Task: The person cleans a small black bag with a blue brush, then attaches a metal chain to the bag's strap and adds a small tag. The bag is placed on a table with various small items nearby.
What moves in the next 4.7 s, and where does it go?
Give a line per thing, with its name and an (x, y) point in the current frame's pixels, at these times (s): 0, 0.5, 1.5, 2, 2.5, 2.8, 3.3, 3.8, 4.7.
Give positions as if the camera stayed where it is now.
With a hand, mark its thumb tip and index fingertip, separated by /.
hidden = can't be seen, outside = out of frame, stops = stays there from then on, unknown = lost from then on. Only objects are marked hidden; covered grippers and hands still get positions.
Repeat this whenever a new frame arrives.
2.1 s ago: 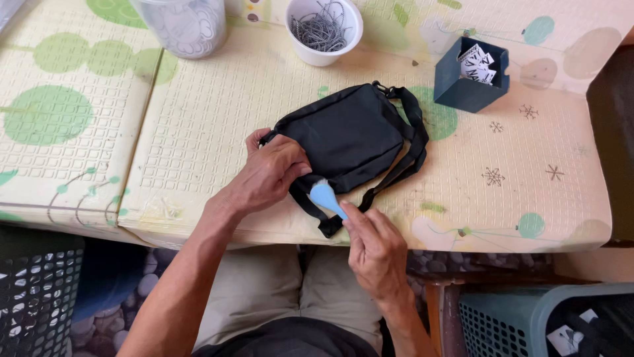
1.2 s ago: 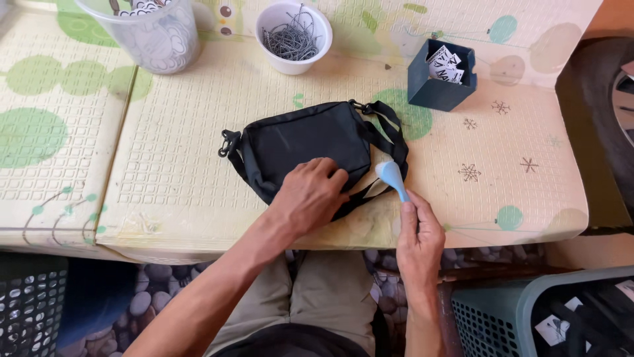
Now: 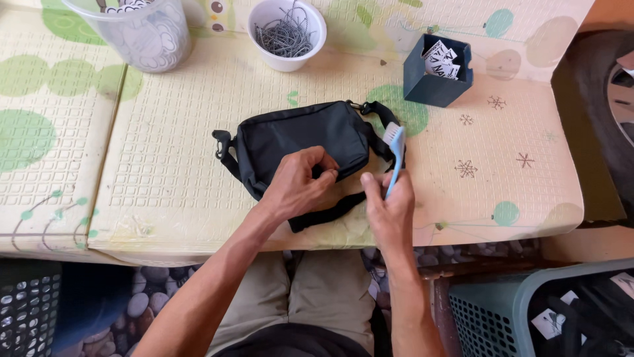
small black bag with strap: (302, 147) (301, 149) (300, 150) (287, 152) (276, 153) (276, 155) (275, 156) (278, 157) (289, 154)
light blue brush: (397, 164) (392, 159) (375, 167) (392, 152) (386, 158) (366, 130) (359, 171) (317, 232) (334, 212)
left hand: (333, 173)/(333, 177) (343, 165)/(339, 163) (334, 163)/(338, 156) (316, 178)/(322, 168) (333, 181)/(317, 183) (324, 169)/(320, 166) (312, 167)/(316, 172) (314, 169)/(324, 166) (336, 163)/(335, 160)
right hand: (368, 175)/(385, 185) (361, 167)/(373, 177) (379, 175)/(378, 192) (397, 162)/(384, 182) (389, 167)/(376, 184) (368, 139)/(360, 150) (369, 183)/(358, 195) (323, 229)/(325, 250) (339, 215)/(337, 229)

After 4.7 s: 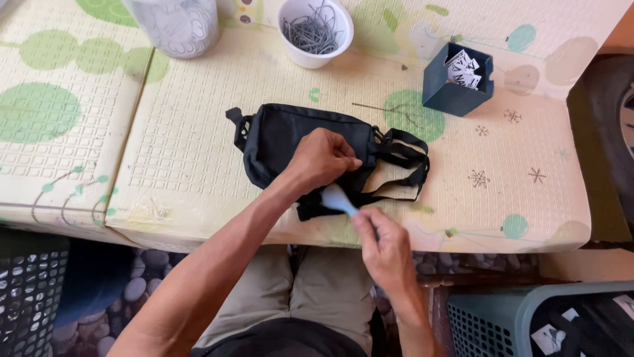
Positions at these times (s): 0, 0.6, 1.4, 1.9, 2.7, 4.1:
small black bag with strap: (309, 149) (321, 147) (320, 149) (320, 149) (330, 157) (322, 144)
light blue brush: (351, 209) (345, 210) (371, 194) (345, 196) (326, 166) (393, 154)
left hand: (355, 162)/(354, 159) (276, 173)/(283, 178) (279, 192)/(283, 181) (282, 189)/(282, 184) (274, 129)/(281, 137) (282, 142)/(284, 130)
right hand: (356, 213)/(352, 227) (352, 223)/(349, 229) (378, 210)/(380, 196) (352, 203)/(348, 196) (333, 178)/(328, 161) (396, 159)/(393, 151)

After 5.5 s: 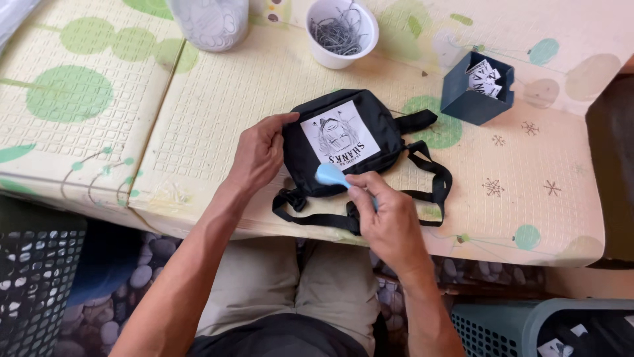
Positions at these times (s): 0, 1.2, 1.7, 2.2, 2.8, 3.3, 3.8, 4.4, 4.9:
light blue brush: (346, 182) (399, 113) (406, 163) (402, 170) (421, 158) (415, 139) (464, 129) (464, 139) (500, 144)
left hand: (273, 136)/(298, 117) (374, 161)/(362, 112) (371, 149)/(362, 112) (362, 138)/(361, 113) (366, 142)/(365, 115) (365, 143)/(364, 115) (365, 143)/(365, 115) (391, 173)/(364, 117) (378, 138)/(388, 123)
right hand: (352, 189)/(343, 185) (399, 116)/(398, 111) (408, 171)/(408, 166) (408, 180)/(403, 174) (424, 167)/(420, 163) (420, 146)/(414, 144) (462, 136)/(460, 130) (465, 149)/(465, 138) (503, 158)/(504, 147)

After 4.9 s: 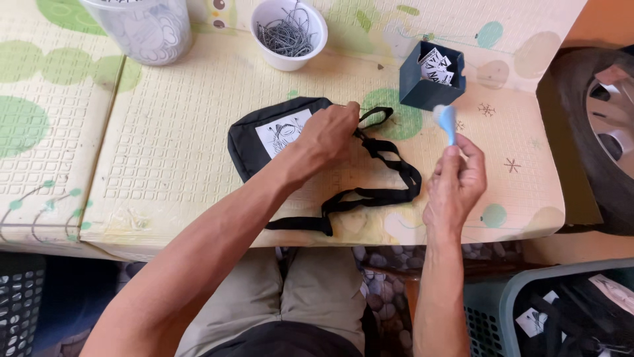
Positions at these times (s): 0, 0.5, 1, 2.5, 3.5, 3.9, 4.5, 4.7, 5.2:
small black bag with strap: (289, 142) (302, 138) (285, 147) (286, 133) (290, 132) (292, 129) (286, 126) stops
light blue brush: (451, 136) (402, 159) (404, 160) (435, 164) (435, 164) (435, 164) (374, 177) (336, 172) (330, 150)
left hand: (340, 139)/(347, 123) (334, 120)/(354, 111) (330, 129)/(353, 126) (311, 155)/(329, 141) (309, 143)/(326, 136) (316, 159)/(325, 144) (307, 147)/(323, 139) (315, 146)/(324, 134) (303, 162)/(334, 136)
right hand: (455, 149)/(455, 137) (408, 171)/(413, 154) (408, 171)/(408, 160) (329, 177)/(330, 156) (309, 168)/(316, 160) (366, 178)/(366, 156) (390, 202)/(386, 192) (353, 189)/(345, 185) (332, 152)/(325, 152)

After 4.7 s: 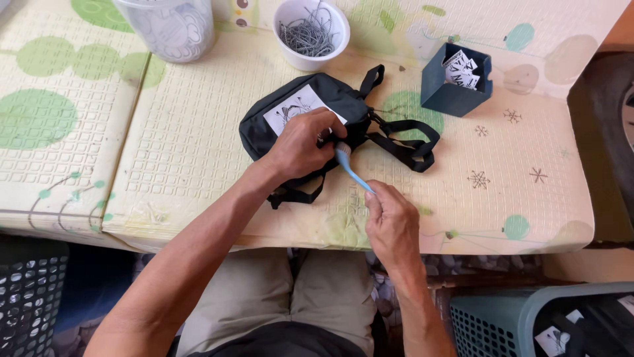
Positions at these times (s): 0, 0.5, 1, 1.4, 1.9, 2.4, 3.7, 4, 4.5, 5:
small black bag with strap: (303, 126) (305, 123) (305, 127) (305, 128) (314, 128) stops
light blue brush: (355, 175) (349, 152) (338, 205) (318, 180) (340, 196) (412, 189) (370, 185) (388, 198) (380, 186) (356, 153)
left hand: (333, 147)/(343, 135) (321, 163)/(353, 138) (321, 150)/(351, 132) (320, 141)/(344, 123) (335, 151)/(355, 138) (341, 146)/(359, 131) (344, 143)/(359, 137) (342, 146)/(358, 136) (337, 146)/(356, 137) (341, 142)/(361, 134)
right hand: (371, 192)/(363, 188) (350, 154)/(344, 153) (356, 223)/(348, 214) (333, 191)/(324, 188) (360, 209)/(354, 206) (419, 208)/(407, 209) (379, 200)/(379, 208) (397, 216)/(396, 221) (389, 202)/(386, 208) (361, 161)/(358, 158)

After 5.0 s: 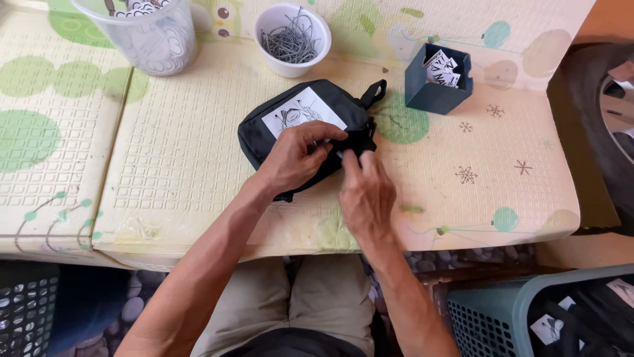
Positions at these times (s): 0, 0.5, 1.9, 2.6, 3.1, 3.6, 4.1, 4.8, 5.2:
light blue brush: (343, 156) (399, 177) (393, 170) (400, 112) (397, 134) (359, 157) (364, 161) (391, 174) (391, 174)
left hand: (328, 146)/(347, 137) (326, 148)/(346, 139) (324, 148)/(337, 144) (330, 150)/(344, 143) (321, 156)/(344, 148) (326, 156)/(340, 146) (320, 153)/(333, 148) (313, 151)/(325, 140) (315, 152)/(325, 139)
right hand: (348, 163)/(346, 160) (405, 193)/(402, 197) (402, 191)/(397, 201) (356, 136)/(380, 147) (391, 146)/(388, 164) (365, 159)/(375, 173) (373, 168)/(377, 188) (310, 189)/(309, 184) (287, 198)/(288, 193)

